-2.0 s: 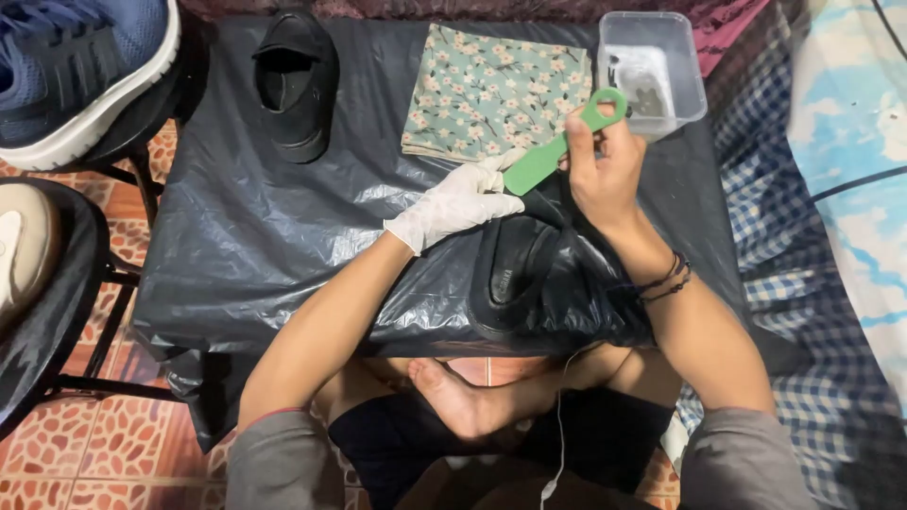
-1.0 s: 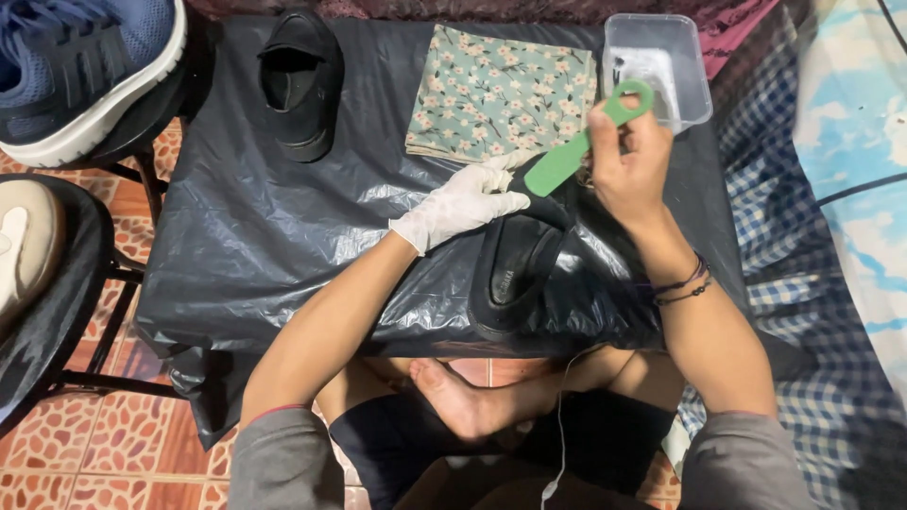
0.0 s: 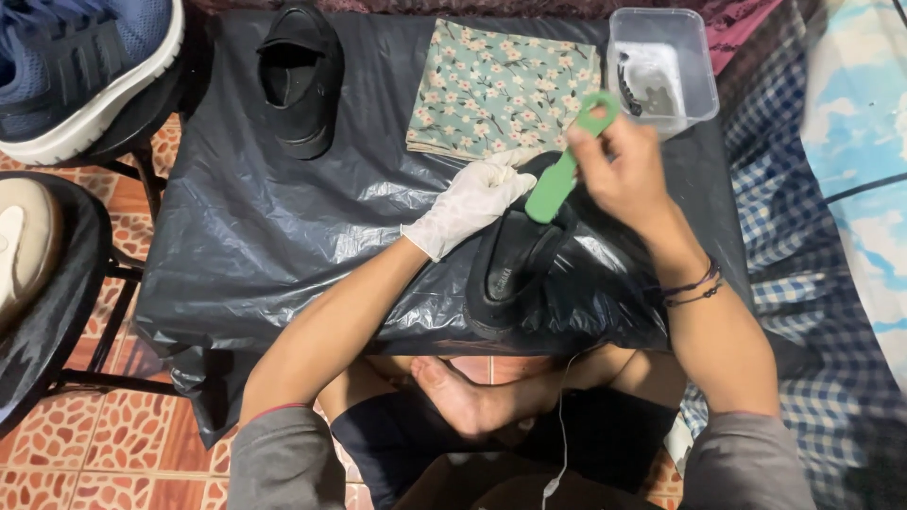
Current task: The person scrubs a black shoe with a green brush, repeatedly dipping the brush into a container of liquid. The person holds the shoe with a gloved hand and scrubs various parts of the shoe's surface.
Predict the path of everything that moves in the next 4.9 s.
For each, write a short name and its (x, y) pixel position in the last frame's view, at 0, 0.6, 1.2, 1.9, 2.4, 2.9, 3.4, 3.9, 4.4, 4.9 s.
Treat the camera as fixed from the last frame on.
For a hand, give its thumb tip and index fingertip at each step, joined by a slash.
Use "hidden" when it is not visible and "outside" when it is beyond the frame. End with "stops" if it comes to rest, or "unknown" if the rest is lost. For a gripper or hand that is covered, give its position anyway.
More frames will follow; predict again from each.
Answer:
green scrub brush: (571, 162) (578, 169) (624, 141) (598, 150) (583, 169) (541, 194) (586, 161) (590, 179) (601, 158) (613, 157)
left hand: (533, 184)/(526, 201) (538, 185)/(526, 205) (535, 184)/(523, 204) (538, 185)/(530, 203) (544, 183)/(543, 197) (547, 185)/(555, 183) (546, 178)/(548, 167) (527, 187)/(541, 165) (530, 187)/(542, 179) (538, 187)/(534, 200)
right hand: (575, 128)/(574, 143) (577, 140)/(578, 157) (630, 106)/(622, 126) (596, 120)/(596, 132) (572, 150)/(575, 161) (533, 183)/(544, 184) (585, 136)/(586, 144) (590, 163)/(588, 165) (605, 132)/(609, 134) (617, 123)/(616, 120)

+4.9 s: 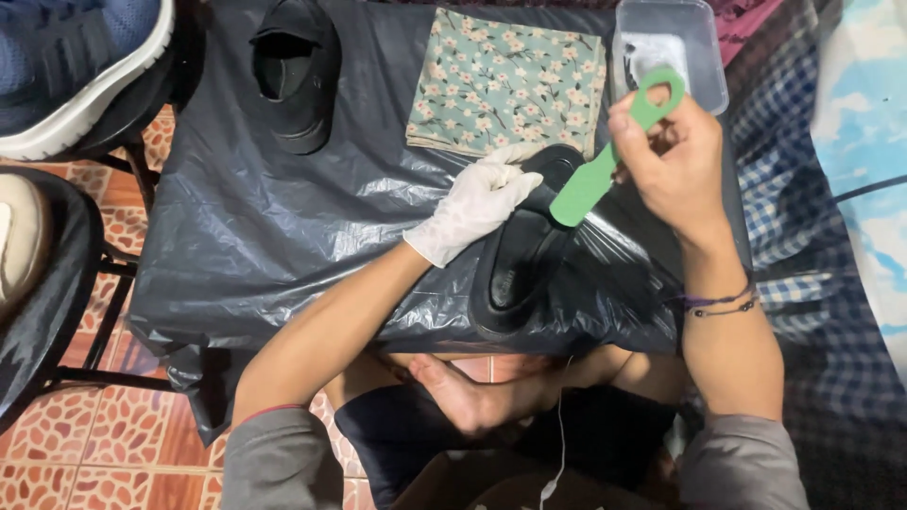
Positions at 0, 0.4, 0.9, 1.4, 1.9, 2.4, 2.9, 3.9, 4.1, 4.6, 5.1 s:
green scrub brush: (614, 153) (602, 238) (611, 269) (592, 274) (587, 280) (576, 280) (591, 291) (608, 338) (601, 287) (588, 287) (577, 273)
black slip-on shoe: (526, 239) (522, 234) (532, 233) (541, 244) stops
left hand: (538, 183)/(533, 196) (545, 180)/(530, 205) (562, 203)/(547, 138) (574, 230)/(565, 176) (578, 221)/(566, 178) (580, 221)/(567, 177) (585, 229)/(571, 174) (585, 231)/(572, 174) (584, 232)/(571, 171) (586, 236)/(572, 168) (575, 221)/(577, 169)
right hand: (618, 117)/(617, 115) (584, 219)/(623, 236) (587, 293)/(608, 271) (594, 289)/(581, 262) (582, 292)/(572, 270) (573, 307)/(561, 271) (598, 322)/(580, 288) (640, 373)/(584, 334) (607, 329)/(579, 288) (584, 316)/(566, 283) (587, 294)/(560, 259)

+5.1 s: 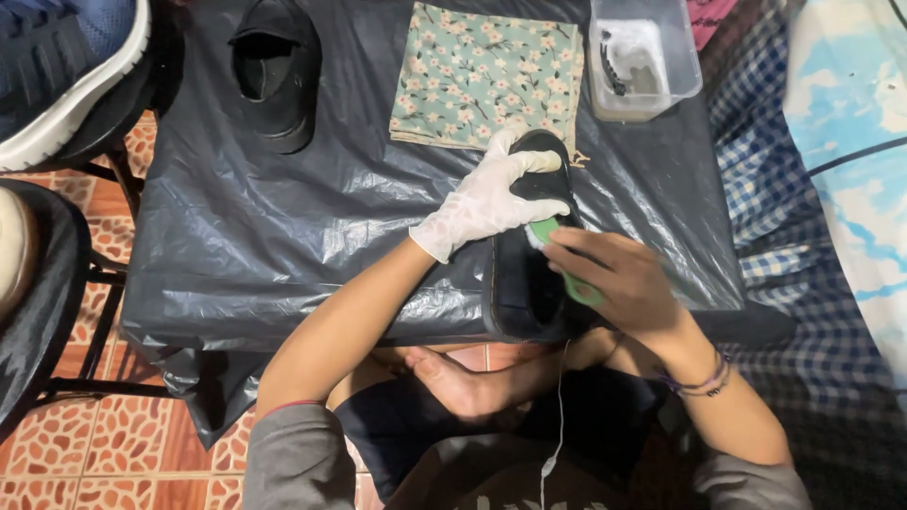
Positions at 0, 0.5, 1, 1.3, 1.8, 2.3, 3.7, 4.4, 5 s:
green scrub brush: (564, 261) (564, 271) (550, 283) (546, 268) (556, 260) (566, 249) (567, 257) (553, 314) (565, 321)
right hand: (575, 280)/(547, 248) (563, 317)/(553, 266) (563, 317)/(538, 277) (552, 304)/(533, 264) (558, 289)/(545, 258) (576, 271)/(559, 241) (567, 267)/(560, 244) (564, 359)/(548, 329) (572, 350)/(563, 317)

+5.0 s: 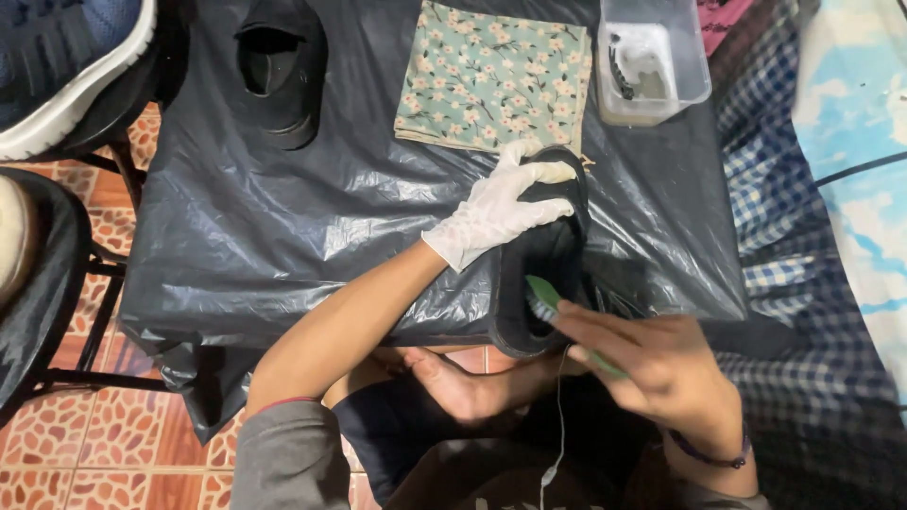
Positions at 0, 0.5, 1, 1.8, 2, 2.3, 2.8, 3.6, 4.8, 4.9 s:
green scrub brush: (571, 324) (736, 55) (670, 81) (691, 77) (688, 80) (696, 72) (688, 81) (693, 71) (712, 64) (716, 60)
right hand: (578, 353)/(569, 320) (763, 35)/(764, 36) (669, 83)/(675, 77) (701, 68)/(699, 65) (695, 78)/(691, 66) (698, 78)/(697, 58) (696, 77)/(695, 61) (704, 70)/(703, 60) (723, 56)/(726, 45) (741, 46)/(740, 36)

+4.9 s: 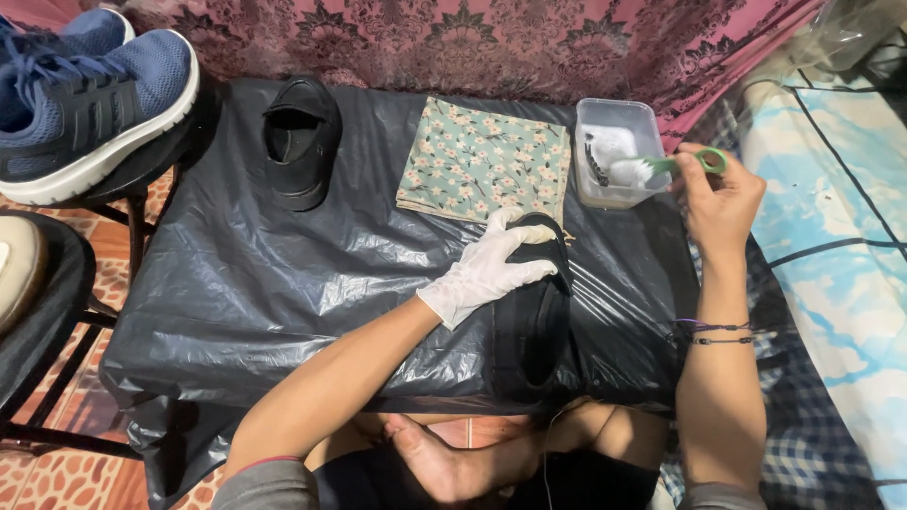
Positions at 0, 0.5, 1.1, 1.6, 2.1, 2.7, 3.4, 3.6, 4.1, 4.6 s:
green scrub brush: (666, 166) (672, 161) (674, 167) (635, 321) (547, 320) (549, 338) (548, 310) (540, 383) (552, 310) (557, 306)
right hand: (684, 157)/(682, 150) (691, 152)/(691, 147) (694, 154)/(691, 156) (670, 325)/(669, 333) (550, 345)/(534, 321) (574, 393)/(540, 344) (549, 316)/(533, 287) (569, 443)/(528, 381) (555, 326)/(545, 298) (560, 321)/(553, 299)

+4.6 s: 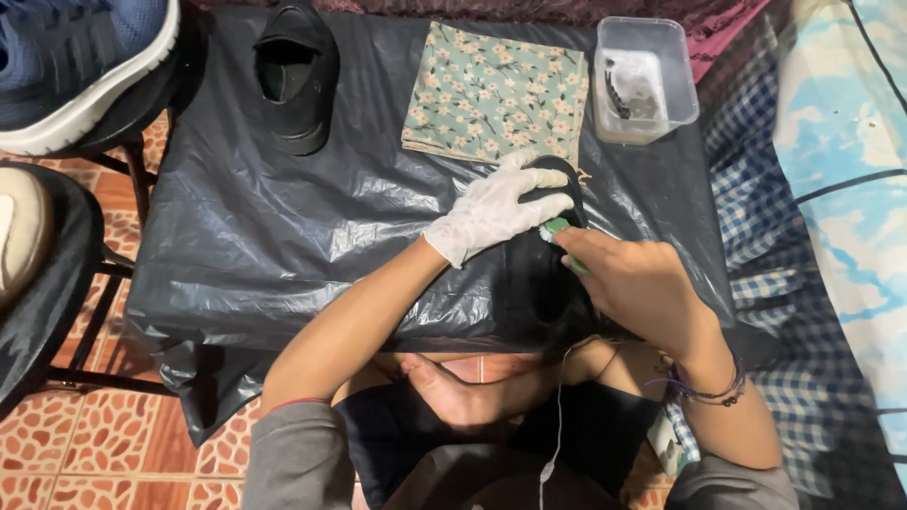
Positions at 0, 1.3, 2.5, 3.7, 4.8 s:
green scrub brush: (568, 245) (559, 253) (561, 282) (570, 310) (557, 251)
left hand: (571, 207)/(569, 186) (569, 218)/(578, 179) (577, 224)/(579, 182) (567, 225)/(575, 182) (576, 219)/(576, 179)
right hand: (572, 261)/(564, 237) (567, 275)/(558, 246) (581, 306)/(558, 281) (602, 346)/(563, 310) (559, 269)/(550, 239)

